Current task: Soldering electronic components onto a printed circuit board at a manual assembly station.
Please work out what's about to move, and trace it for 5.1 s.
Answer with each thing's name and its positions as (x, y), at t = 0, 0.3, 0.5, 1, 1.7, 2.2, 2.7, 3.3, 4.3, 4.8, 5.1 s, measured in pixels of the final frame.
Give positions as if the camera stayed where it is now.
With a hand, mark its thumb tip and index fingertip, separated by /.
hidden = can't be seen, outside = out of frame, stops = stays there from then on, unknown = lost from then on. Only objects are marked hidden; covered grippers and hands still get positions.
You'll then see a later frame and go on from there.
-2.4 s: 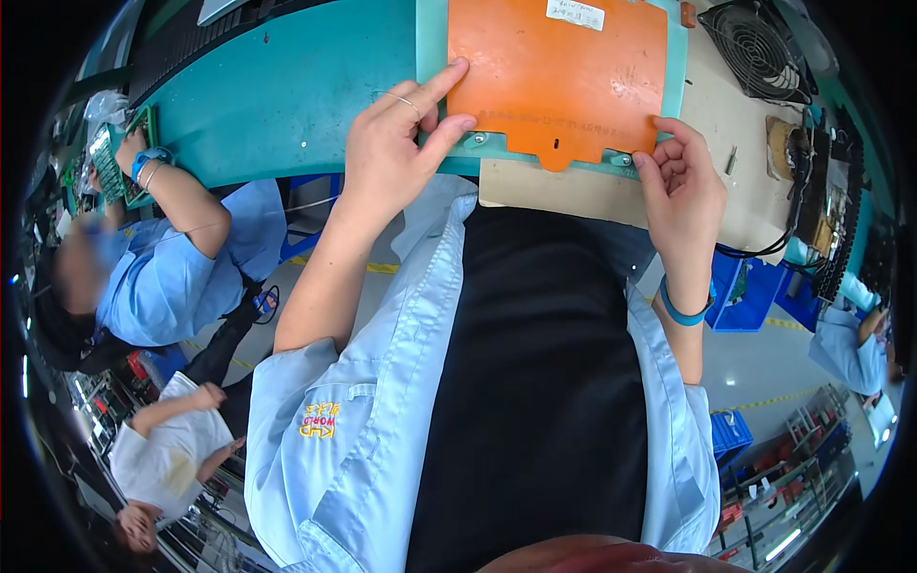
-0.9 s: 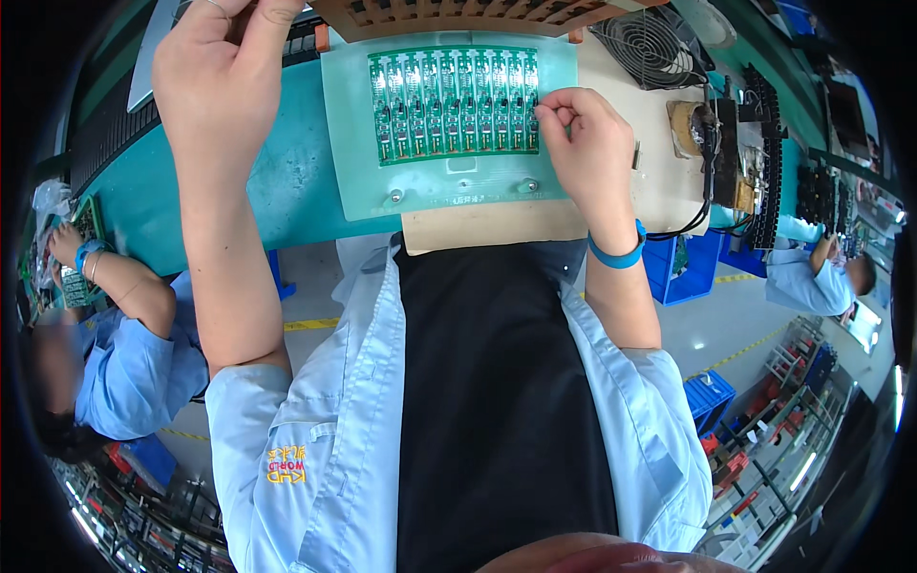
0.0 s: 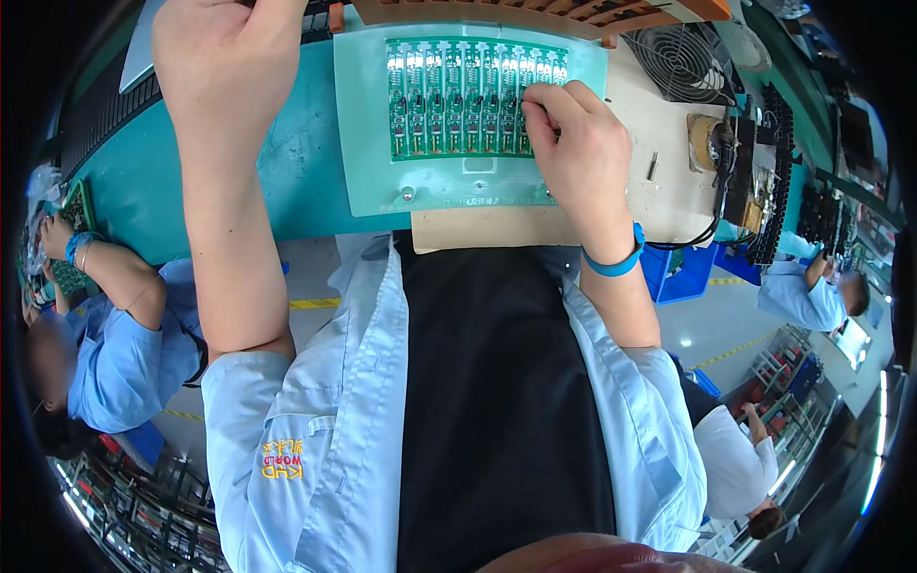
orange hinged fixture lid: (516, 10) (523, 9) (528, 7) (552, 6) (556, 1) (557, 0) outside outside hidden hidden hidden
left hand: outside outside outside outside outside outside (256, 25)/(240, 23) (271, 13)/(251, 11) unknown
right hand: (537, 110)/(534, 106) (541, 110)/(539, 106) (547, 113)/(545, 109) (523, 110)/(522, 107) (495, 103)/(487, 97) (489, 104)/(484, 97) (476, 100)/(471, 96) (424, 95)/(423, 92) (452, 93)/(445, 91) (450, 91)/(442, 87) (483, 86)/(478, 81)

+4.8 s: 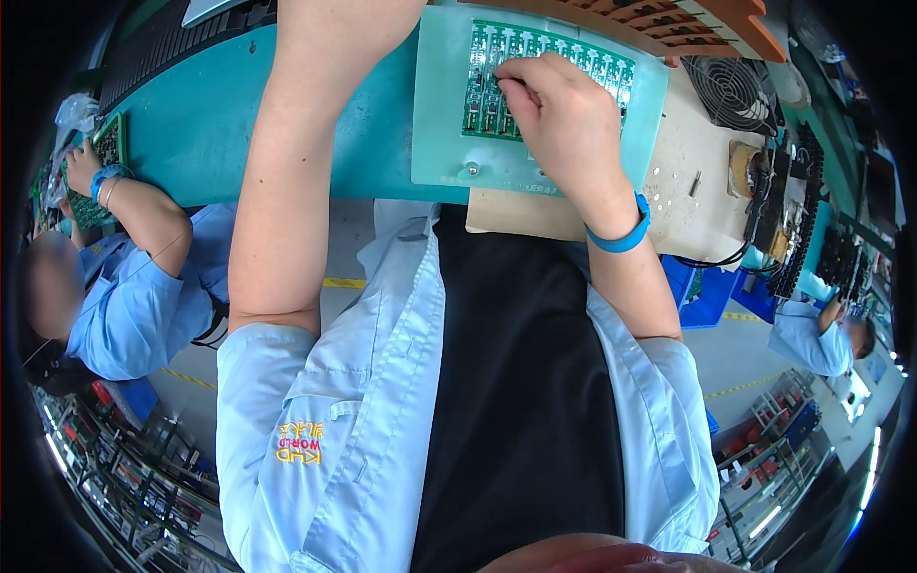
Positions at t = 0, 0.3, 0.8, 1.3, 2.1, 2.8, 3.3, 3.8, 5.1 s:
orange hinged fixture lid: hidden hidden (639, 18) (637, 23) (641, 22) (645, 30) (644, 33) (644, 32) (614, 15)
right hand: (520, 81)/(513, 76) (552, 82)/(548, 76) (568, 88)/(564, 79) (610, 108)/(608, 97) (558, 96)/(552, 89) (622, 117)/(620, 105) (605, 113)/(604, 104) (596, 108)/(594, 99) (554, 101)/(549, 96)

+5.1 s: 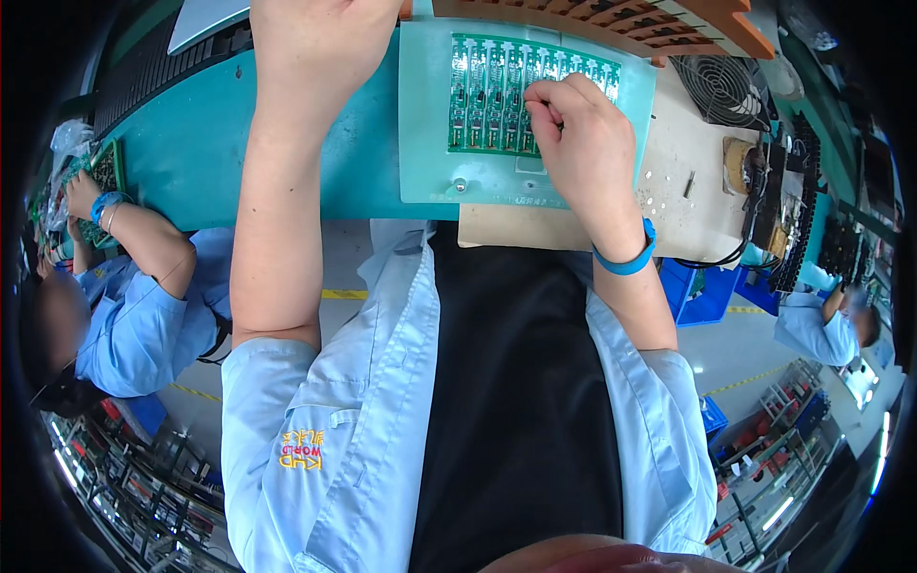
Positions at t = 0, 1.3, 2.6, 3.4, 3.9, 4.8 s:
orange hinged fixture lid: (595, 17) (566, 23) stops
right hand: (540, 109)/(535, 105) (618, 150)/(620, 137) (573, 111)/(565, 102) (589, 118)/(583, 107) (577, 114)/(570, 103) (625, 152)/(625, 140)

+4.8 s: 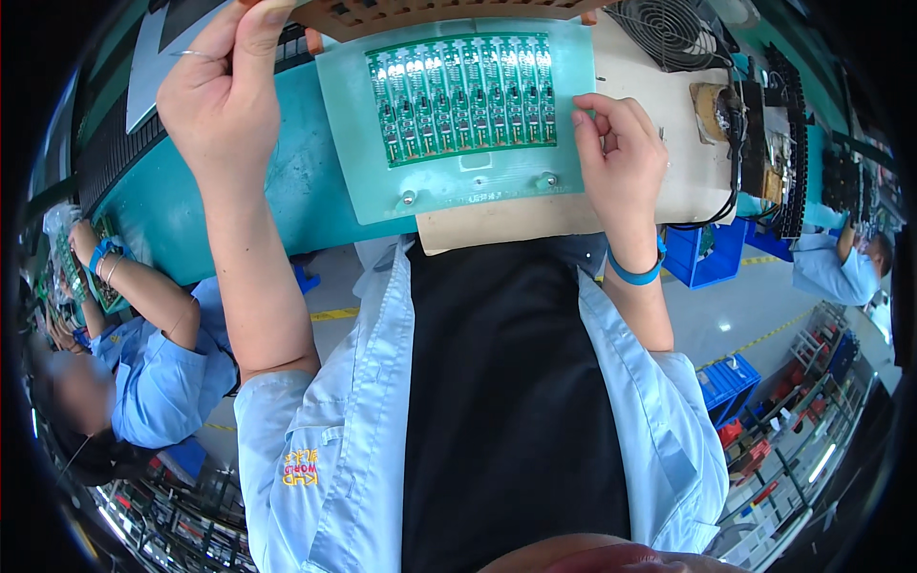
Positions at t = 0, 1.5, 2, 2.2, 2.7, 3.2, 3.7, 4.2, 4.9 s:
orange hinged fixture lid: (444, 10) (466, 100) (466, 110) (460, 115) (463, 107) (489, 98) (489, 98) (489, 98) (467, 92)
thin solder wire: (196, 54) (324, 159) (352, 125) (435, 111) (466, 99) (335, 88) (335, 90) (327, 92) (228, 289)
left hand: outside (373, 168)/(390, 142) (385, 173)/(393, 159) (445, 175)/(438, 165) (474, 174)/(460, 161) (400, 147)/(385, 116) (420, 126)/(376, 76) (412, 136)/(349, 67) (385, 124)/(324, 67)
right hand: (580, 122)/(576, 110) (566, 151)/(572, 138) (569, 159)/(575, 130) (571, 161)/(574, 130) (548, 171)/(547, 145) (554, 165)/(557, 148) (441, 163)/(428, 145) (438, 161)/(430, 140) (561, 134)/(586, 89)

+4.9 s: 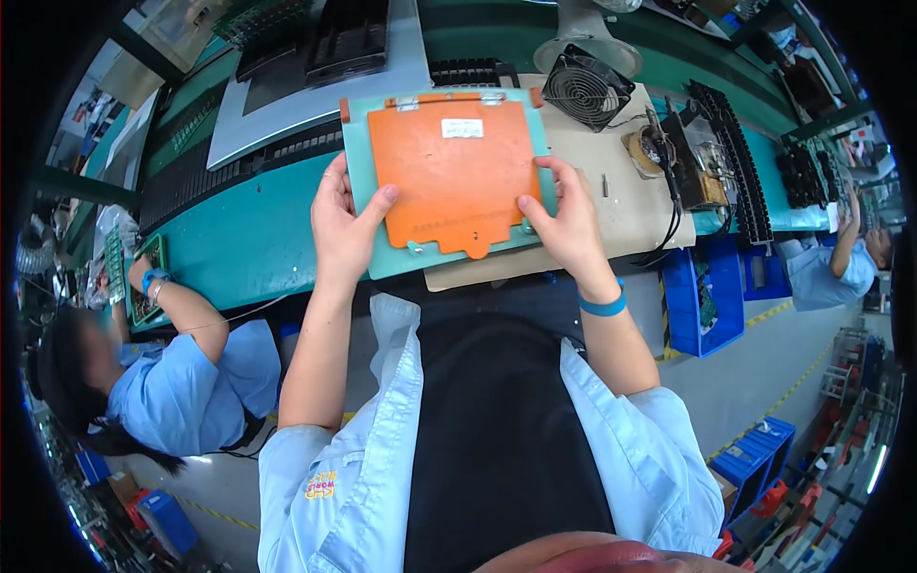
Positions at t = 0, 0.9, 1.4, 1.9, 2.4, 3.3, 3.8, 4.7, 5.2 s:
green circuit board fixture: (451, 179) (534, 217) (479, 182) (471, 184) (474, 185) (479, 167) stops
thin solder wire: (265, 305) (366, 205) (312, 328) (374, 229) (326, 320) (439, 280) (521, 243) (483, 276) (461, 295)
left hand: (400, 192)/(360, 153) (455, 241)/(437, 190) (419, 224)/(407, 196) (423, 248)/(379, 195) (432, 256)/(388, 190) (475, 310)/(479, 250) (389, 350)/(394, 304) (341, 355)/(349, 346) (466, 372)/(491, 347)
right hand: (531, 203)/(544, 165) (635, 232)/(601, 199) (546, 191)/(550, 157) (527, 205)/(534, 166) (533, 200)/(543, 166) (482, 261)/(474, 242) (662, 221)/(656, 220) (583, 249)/(582, 249) (481, 299)/(485, 297)

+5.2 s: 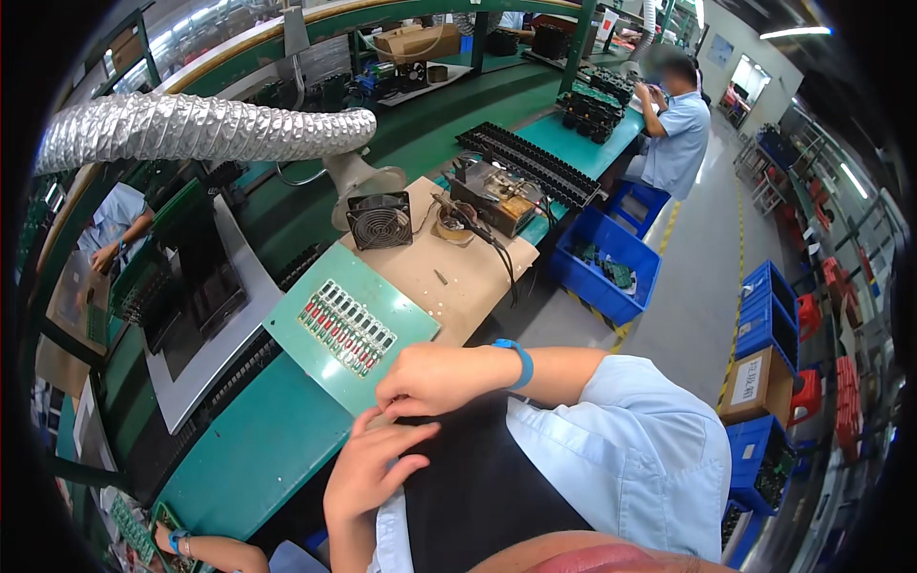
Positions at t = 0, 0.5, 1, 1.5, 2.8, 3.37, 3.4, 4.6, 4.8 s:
thin solder wire: (384, 414) (340, 377) (344, 377) (273, 385) (269, 388) (266, 385) (266, 386) (272, 373) (273, 376)
black soldering iron: (479, 229) (479, 229) (479, 229) (479, 229) (511, 248) (488, 242) (487, 242) (565, 224) (565, 226)
left hand: (424, 459)/(428, 432) (341, 388)/(293, 352) (339, 379)/(338, 370) (265, 386)/(262, 382) (261, 391)/(259, 384) (266, 386)/(263, 379) (265, 386)/(262, 379) (266, 374)/(264, 368) (268, 377)/(266, 370)
right hand: (398, 408)/(401, 406) (405, 349)/(408, 353) (388, 356)/(388, 359) (483, 247)/(463, 249) (515, 264)/(519, 244) (532, 249)/(510, 230) (531, 249)/(509, 230) (560, 235)/(562, 216) (558, 238)/(560, 217)

